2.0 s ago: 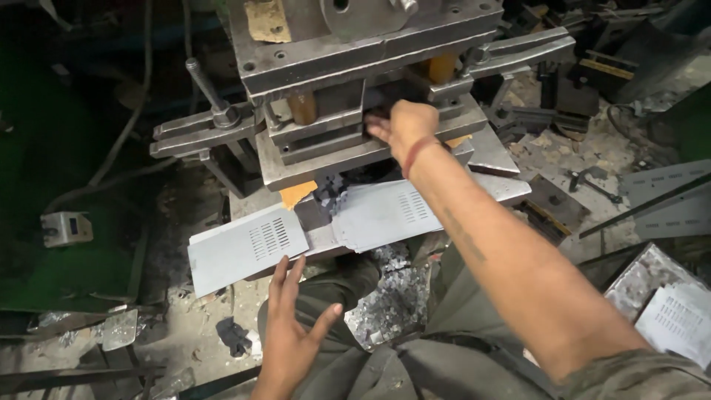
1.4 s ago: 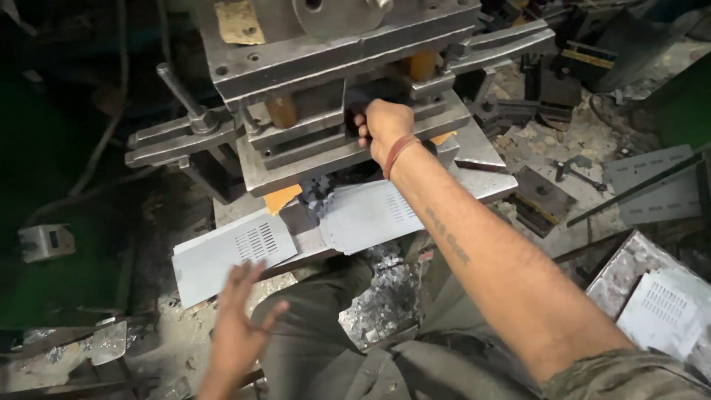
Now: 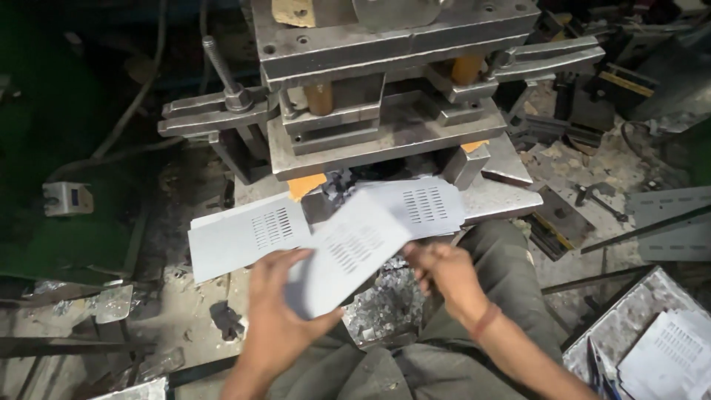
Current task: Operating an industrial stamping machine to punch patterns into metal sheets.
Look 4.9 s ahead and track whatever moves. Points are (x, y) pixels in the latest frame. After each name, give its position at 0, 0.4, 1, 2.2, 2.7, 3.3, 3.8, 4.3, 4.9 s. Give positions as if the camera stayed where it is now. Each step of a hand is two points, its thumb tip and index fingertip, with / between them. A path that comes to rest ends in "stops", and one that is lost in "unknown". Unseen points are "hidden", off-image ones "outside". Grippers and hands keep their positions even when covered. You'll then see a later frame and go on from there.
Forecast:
grey slotted metal sheet: (347, 251) (384, 196) (414, 101) (420, 92) (403, 211) stops
grey slotted metal sheet: (247, 239) (247, 239) (247, 239) (261, 229) (267, 265) (397, 163) (408, 113) (413, 90) (409, 89)
left hand: (339, 318)/(310, 252) (379, 259)/(343, 188) (353, 276)/(318, 222) (240, 279)/(230, 208) (268, 330)/(239, 266) (364, 246)/(310, 178) (352, 294)/(324, 236) (351, 311)/(322, 259) (274, 282)/(258, 236)
right hand: (410, 251)/(416, 264) (404, 234)/(397, 240) (419, 116)/(413, 116) (421, 103)/(405, 106) (430, 224)/(423, 230) (437, 170)/(431, 172) (426, 121)/(426, 122) (416, 110)/(404, 104) (408, 110)/(397, 106)

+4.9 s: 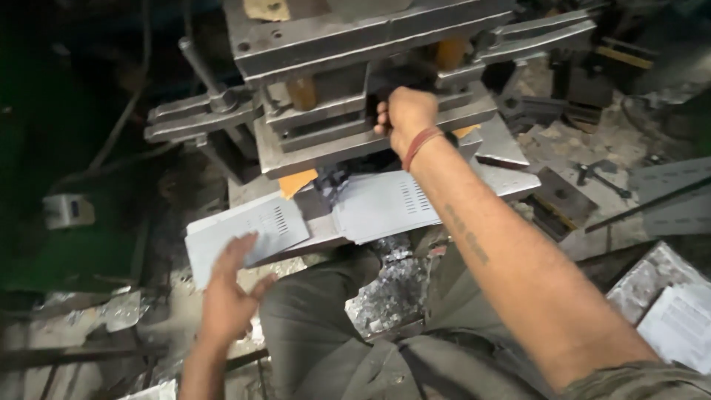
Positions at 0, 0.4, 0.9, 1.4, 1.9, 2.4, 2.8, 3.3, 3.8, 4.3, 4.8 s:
grey slotted metal sheet: (398, 80) (396, 81) (397, 156) (394, 205) (394, 205) (394, 205) (394, 205) (394, 205) hidden hidden hidden
grey slotted metal sheet: (247, 236) (259, 231) (259, 232) (285, 250) (397, 136) (399, 79) (403, 79) (399, 80) (398, 184) (399, 207) (399, 207)
grey slotted metal sheet: hidden hidden hidden (240, 237) (240, 237) (240, 237) (240, 237) (258, 231) (260, 226) (248, 235) (236, 234)
left hand: (274, 281)/(255, 237) (246, 280)/(236, 212) (242, 281)/(233, 215) (280, 326)/(250, 248) (353, 275)/(303, 214) (334, 305)/(295, 255) (317, 298)/(288, 246) (241, 277)/(233, 214) (238, 271)/(228, 213) (230, 277)/(213, 236) (223, 254)/(187, 234)
right hand: (399, 102)/(387, 98) (407, 90)/(388, 97) (425, 164)/(420, 186) (375, 285)/(369, 283) (436, 153)/(424, 156) (405, 98)/(391, 93) (400, 100)/(388, 97) (408, 85)/(390, 97) (430, 192)/(425, 207) (384, 275)/(390, 283) (388, 287)/(388, 295)

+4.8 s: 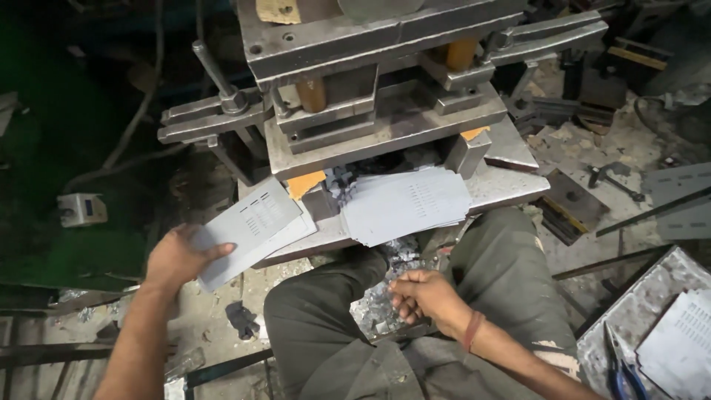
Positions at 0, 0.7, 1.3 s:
grey slotted metal sheet: (244, 231) (236, 231) (309, 281)
left hand: (231, 252)/(197, 232) (219, 235)/(203, 216) (280, 285)/(275, 272)
right hand: (395, 286)/(395, 294) (395, 289)/(395, 296) (343, 291)/(332, 287)

